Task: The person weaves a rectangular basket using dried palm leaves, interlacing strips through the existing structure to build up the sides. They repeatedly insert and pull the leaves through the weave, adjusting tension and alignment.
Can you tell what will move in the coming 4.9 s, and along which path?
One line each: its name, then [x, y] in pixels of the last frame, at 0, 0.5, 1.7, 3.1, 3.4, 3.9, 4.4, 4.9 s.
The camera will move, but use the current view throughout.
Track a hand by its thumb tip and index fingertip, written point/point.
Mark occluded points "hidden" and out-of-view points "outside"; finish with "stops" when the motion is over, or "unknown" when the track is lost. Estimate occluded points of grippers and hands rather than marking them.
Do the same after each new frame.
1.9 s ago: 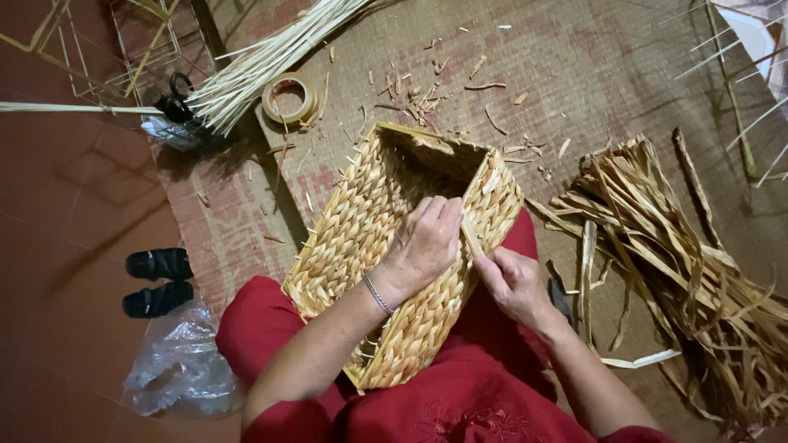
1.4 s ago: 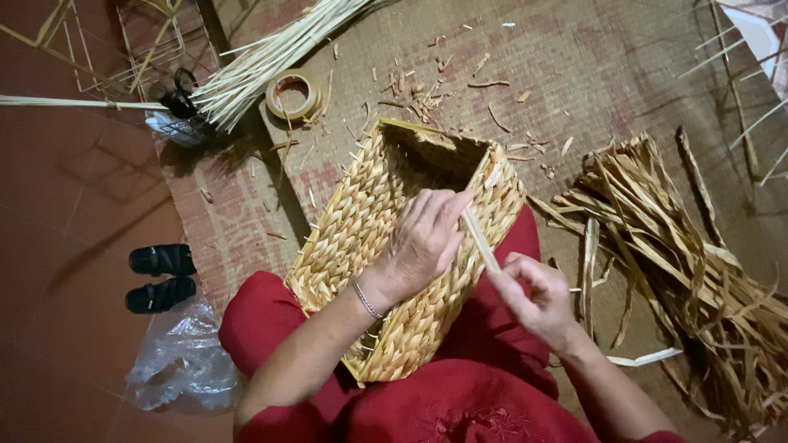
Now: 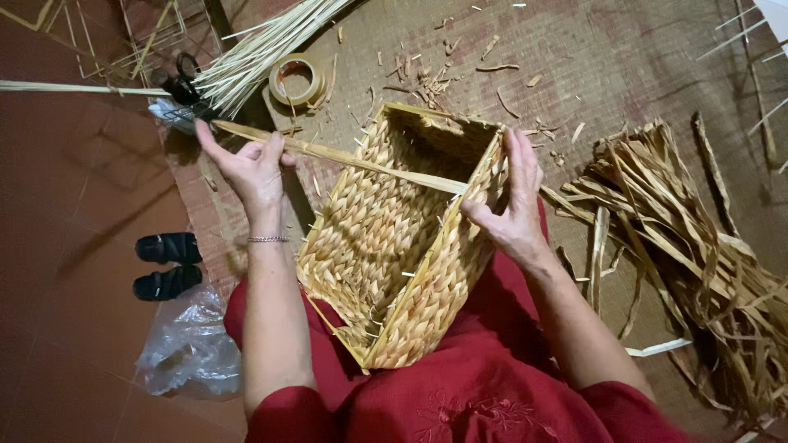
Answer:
dried palm leaf strip: [339, 156] [364, 153] [416, 123] [512, 280] [501, 283] [483, 277] [482, 277] [376, 226]
left hand: [276, 135]/[208, 119] [272, 121]/[277, 130] [456, 195]/[454, 176] [457, 206]/[456, 187] [455, 208]/[454, 196] [450, 205]/[444, 207] [453, 205]/[447, 206] [437, 188]/[437, 207]
right hand: [463, 205]/[513, 131] [458, 209]/[512, 129] [463, 207]/[512, 135] [587, 366]/[565, 353] [525, 279]/[515, 256] [486, 264]/[493, 282] [486, 289]/[496, 301] [474, 204]/[471, 187]

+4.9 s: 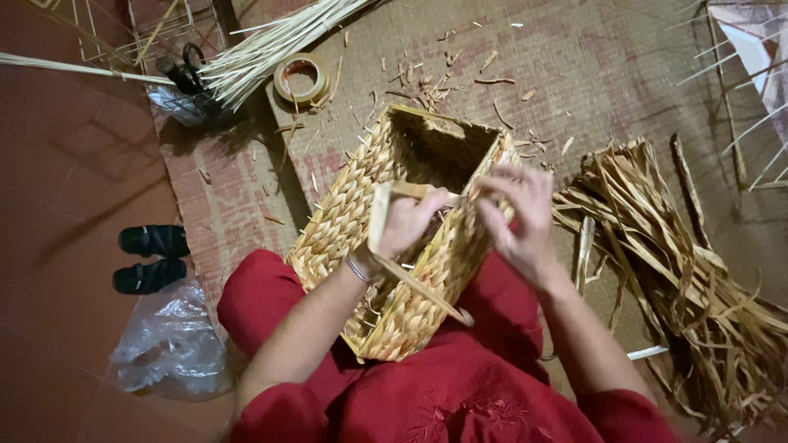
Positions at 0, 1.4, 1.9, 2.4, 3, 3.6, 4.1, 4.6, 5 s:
dried palm leaf strip: [379, 228] [357, 165] [396, 179] [384, 178] [392, 163] [414, 156] [411, 159] [465, 229] [505, 288]
left hand: [441, 192]/[440, 210] [396, 164]/[402, 166] [365, 139]/[338, 111] [324, 152]/[312, 148] [436, 216]/[433, 201] [449, 211]/[451, 193] [447, 211]/[449, 195] [453, 211]/[451, 191] [457, 216]/[455, 203]
right hand: [478, 206]/[476, 190] [460, 203]/[470, 183] [459, 217]/[492, 159] [457, 221]/[492, 158] [455, 220]/[492, 160] [459, 220]/[473, 208] [458, 220]/[468, 218] [517, 276]/[521, 281] [563, 371]/[562, 358]

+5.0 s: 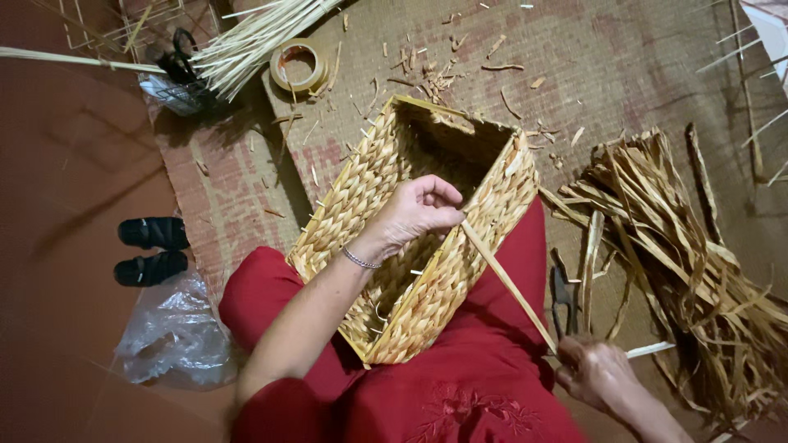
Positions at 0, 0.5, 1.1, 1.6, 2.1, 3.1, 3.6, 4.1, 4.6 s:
dried palm leaf strip: [507, 285] [498, 283] [486, 282] [457, 312] [396, 182] [377, 173] [405, 171] [417, 159] [432, 156]
left hand: [460, 214]/[458, 199] [465, 229]/[472, 192] [449, 233]/[455, 218] [462, 218]/[456, 213] [380, 162]/[392, 164] [309, 148]/[307, 127] [439, 210]/[441, 197] [451, 214]/[451, 195] [447, 212]/[456, 188]
right hand: [563, 367]/[562, 355] [502, 260]/[481, 259] [480, 285]/[503, 303] [484, 298]/[481, 305] [463, 229]/[470, 203] [479, 240]/[460, 220] [480, 238]/[460, 218] [474, 234]/[466, 215] [458, 226]/[473, 210]

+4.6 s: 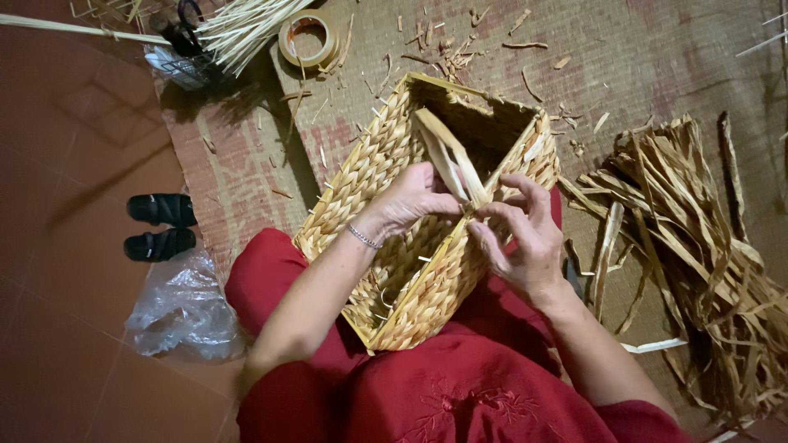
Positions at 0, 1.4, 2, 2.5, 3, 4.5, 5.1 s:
dried palm leaf strip: [446, 148] [504, 282] [482, 246] [478, 267] [386, 189] [416, 166] [441, 154]
left hand: [459, 206]/[469, 181] [461, 218]/[467, 206] [463, 219]/[465, 202] [463, 240]/[476, 197] [410, 177]/[415, 168] [452, 213]/[453, 197] [447, 199]/[455, 190]
right hand: [471, 221]/[487, 206] [553, 364]/[546, 358] [484, 258]/[502, 274] [477, 290]/[486, 300] [476, 214]/[480, 172] [477, 228]/[468, 217] [469, 226]/[476, 230]

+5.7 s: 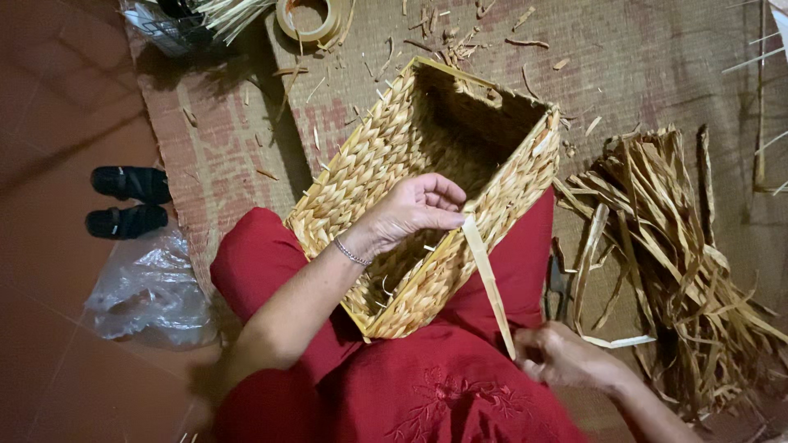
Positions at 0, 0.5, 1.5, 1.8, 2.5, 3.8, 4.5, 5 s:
dried palm leaf strip: [490, 285] [476, 251] [406, 193] [377, 172] [377, 171] [417, 183] [425, 186] [476, 227]
left hand: [460, 220]/[462, 199] [458, 223]/[461, 198] [430, 202]/[449, 200] [373, 160]/[376, 142] [345, 168]/[341, 131] [439, 218]/[433, 187] [449, 219]/[452, 195] [436, 208]/[446, 195]
right hand: [537, 360]/[526, 369] [474, 257]/[480, 270] [478, 216]/[478, 198] [476, 225]/[463, 209] [467, 240]/[455, 220] [484, 243]/[465, 216] [466, 226]/[475, 217] [553, 265]/[549, 276]

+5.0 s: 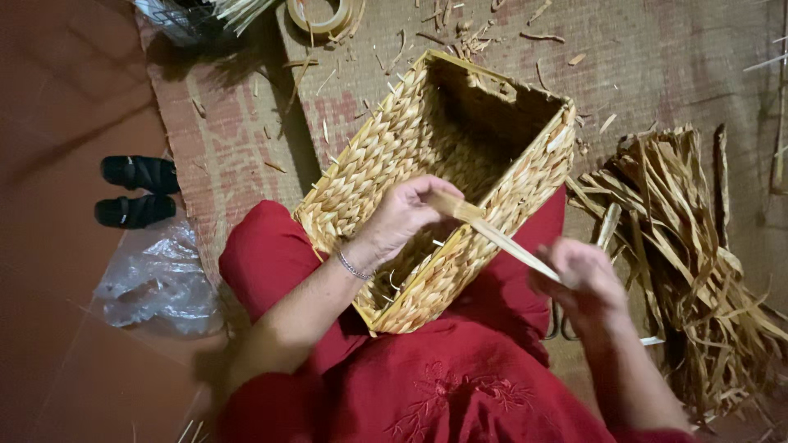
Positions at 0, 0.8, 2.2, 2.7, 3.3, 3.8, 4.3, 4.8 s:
dried palm leaf strip: [486, 229] [482, 239] [383, 181] [412, 182] [440, 198] [435, 197] [438, 197] [469, 247]
left hand: [446, 210]/[457, 197] [456, 246]/[458, 194] [340, 159]/[329, 135] [386, 179]/[402, 175] [452, 227]/[444, 205] [447, 228]/[450, 201] [448, 226]/[455, 198] [443, 230]/[448, 220]
right hand: [564, 270]/[560, 281] [491, 253]/[489, 265] [474, 253]/[458, 223] [470, 249]/[459, 225] [473, 247]/[463, 228] [461, 243]/[469, 226] [460, 237]/[472, 226] [512, 285]/[515, 292]

